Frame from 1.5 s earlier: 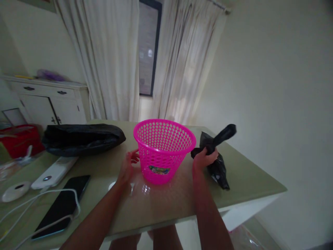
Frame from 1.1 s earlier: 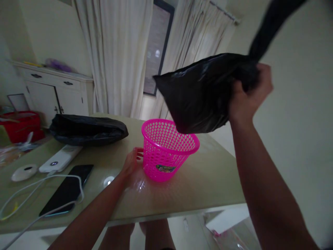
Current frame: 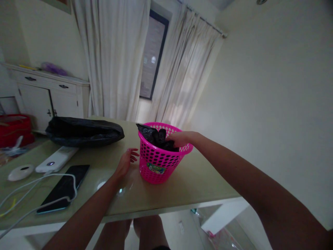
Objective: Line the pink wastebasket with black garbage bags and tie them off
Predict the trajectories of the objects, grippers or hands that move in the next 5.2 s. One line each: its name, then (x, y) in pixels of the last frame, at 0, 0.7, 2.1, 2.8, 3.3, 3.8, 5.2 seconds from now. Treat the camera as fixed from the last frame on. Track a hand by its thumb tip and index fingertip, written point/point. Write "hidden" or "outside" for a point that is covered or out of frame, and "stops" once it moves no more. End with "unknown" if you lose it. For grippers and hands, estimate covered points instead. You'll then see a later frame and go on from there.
pink plastic wastebasket: (160, 158) (166, 164) (169, 171) stops
filled black garbage bag: (158, 140) (168, 141) (166, 143) (164, 143) (164, 141) (164, 137) (162, 145)
left hand: (130, 147)/(138, 151) (160, 144)/(161, 141) (160, 129)/(162, 131) (165, 137)/(164, 137) (163, 126)/(160, 124) (146, 116)/(143, 117) (122, 147)/(116, 134)
right hand: (176, 145)/(167, 148) (172, 138)/(174, 132) (180, 135)/(182, 138) (169, 142)/(172, 142) (173, 138)/(170, 133) (184, 136)/(179, 129) (201, 141)/(199, 137)

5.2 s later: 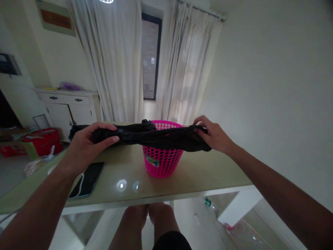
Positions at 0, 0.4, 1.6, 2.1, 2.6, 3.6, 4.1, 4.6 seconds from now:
filled black garbage bag: (159, 137) (163, 134) (160, 139) (158, 141) (156, 147) stops
black smartphone: (88, 179) (88, 179) (88, 179) (88, 179) (88, 179) (93, 166) (92, 154) (90, 154)
left hand: (121, 139)/(117, 131) (129, 147)/(130, 131) (138, 120)/(137, 126) (138, 118)/(136, 122) (135, 140)/(132, 144) (103, 165)/(84, 166) (102, 159)/(79, 147) (103, 161)/(75, 144)
right hand: (195, 130)/(193, 127) (201, 125)/(196, 123) (181, 132)/(182, 131) unknown

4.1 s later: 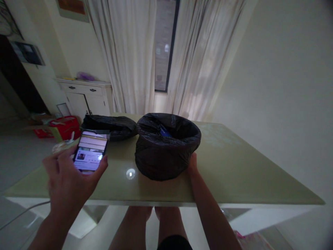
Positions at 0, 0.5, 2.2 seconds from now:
black smartphone: (91, 151) (85, 155) (103, 165)
left hand: (104, 157)/(79, 142) (103, 160)/(70, 139) (109, 167)/(97, 161)

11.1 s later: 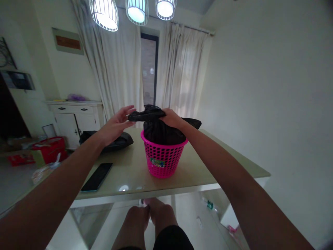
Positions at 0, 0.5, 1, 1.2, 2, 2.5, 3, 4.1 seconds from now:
filled black garbage bag: (162, 127) (160, 128) (164, 129) (163, 129) (162, 131) (161, 133) stops
left hand: (141, 124)/(139, 108) (146, 108)/(146, 112) (153, 118)/(149, 118) (150, 106)/(155, 115) (160, 115)/(160, 118) (166, 120)/(165, 116) (161, 128)/(163, 121) (160, 120)/(162, 121)
right hand: (156, 118)/(155, 120) (181, 130)/(180, 124) unknown

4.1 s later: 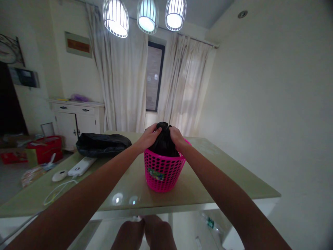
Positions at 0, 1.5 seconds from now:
left hand: (164, 127)/(165, 129) (131, 144)/(129, 138)

